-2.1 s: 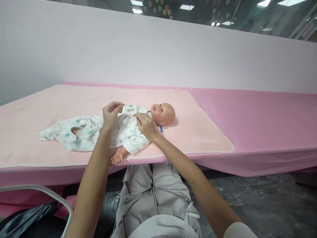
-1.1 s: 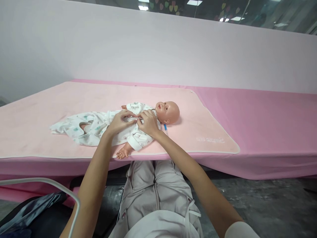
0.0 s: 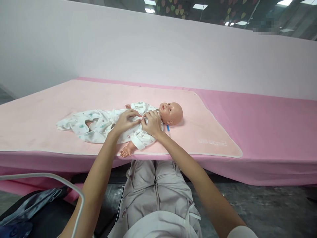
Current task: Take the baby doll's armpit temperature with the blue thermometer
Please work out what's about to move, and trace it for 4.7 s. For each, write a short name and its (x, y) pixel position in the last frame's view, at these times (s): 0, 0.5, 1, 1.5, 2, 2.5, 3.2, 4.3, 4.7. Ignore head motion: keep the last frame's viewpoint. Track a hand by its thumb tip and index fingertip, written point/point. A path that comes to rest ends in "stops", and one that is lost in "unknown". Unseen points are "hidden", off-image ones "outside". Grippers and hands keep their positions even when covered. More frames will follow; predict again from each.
left hand: (142, 120)/(142, 118) (141, 121)/(142, 119) (140, 120)/(141, 118) (139, 119)/(140, 118) (137, 117)/(138, 118) (140, 117)/(138, 119) (138, 114)/(136, 120) (139, 118)/(139, 117) (139, 118)/(139, 117)
right hand: (143, 119)/(143, 119) (143, 119)/(143, 120) (143, 118)/(143, 118) (142, 117)/(142, 117) (151, 116)/(146, 112) (151, 113)/(146, 112) (151, 115)/(145, 112) (152, 115)/(146, 111) (152, 115)/(148, 110)

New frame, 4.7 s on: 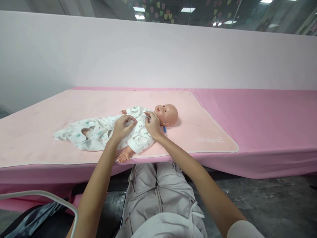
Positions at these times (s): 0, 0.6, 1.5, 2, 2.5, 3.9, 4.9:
left hand: (135, 122)/(135, 121) (135, 122)/(135, 121) (146, 118)/(145, 117) (145, 119)/(148, 115) stops

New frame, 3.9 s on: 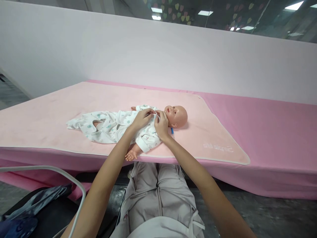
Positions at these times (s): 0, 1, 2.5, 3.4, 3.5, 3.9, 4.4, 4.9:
left hand: (153, 115)/(156, 114) (154, 116)/(156, 115) (139, 110)/(141, 113) (144, 118)/(144, 118) (144, 117)/(145, 118) (148, 121)/(148, 118) (147, 120)/(147, 119) (145, 122)/(142, 118)
right hand: (158, 116)/(155, 112) (157, 117)/(154, 112) (157, 119)/(152, 116) (148, 120)/(147, 120) stops

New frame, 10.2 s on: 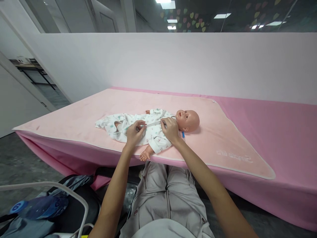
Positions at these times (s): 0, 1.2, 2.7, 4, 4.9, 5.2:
left hand: (145, 127)/(145, 123) (166, 116)/(167, 116) (157, 107)/(155, 114) stops
right hand: (162, 122)/(160, 122) (199, 141)/(198, 138) (167, 117)/(164, 119) (191, 109)/(188, 110) (193, 112)/(187, 115) (197, 108)/(191, 109)

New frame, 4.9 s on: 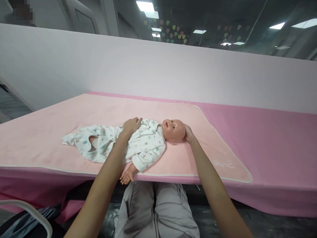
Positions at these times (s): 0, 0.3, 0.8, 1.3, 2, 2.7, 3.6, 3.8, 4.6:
left hand: (141, 119)/(139, 123) (141, 119)/(139, 122) (141, 119)/(139, 122) (141, 119)/(139, 122) (141, 120)/(139, 122) (141, 120)/(139, 121) (142, 118)/(141, 116) (153, 129)/(154, 123) (144, 121)/(146, 119)
right hand: (179, 122)/(173, 125) (182, 117)/(177, 119) (182, 119)/(172, 123) (188, 119)/(184, 118) (182, 120)/(180, 118) (182, 119)/(176, 121) (182, 120)/(173, 123) (182, 120)/(173, 123) (149, 126)/(148, 130)

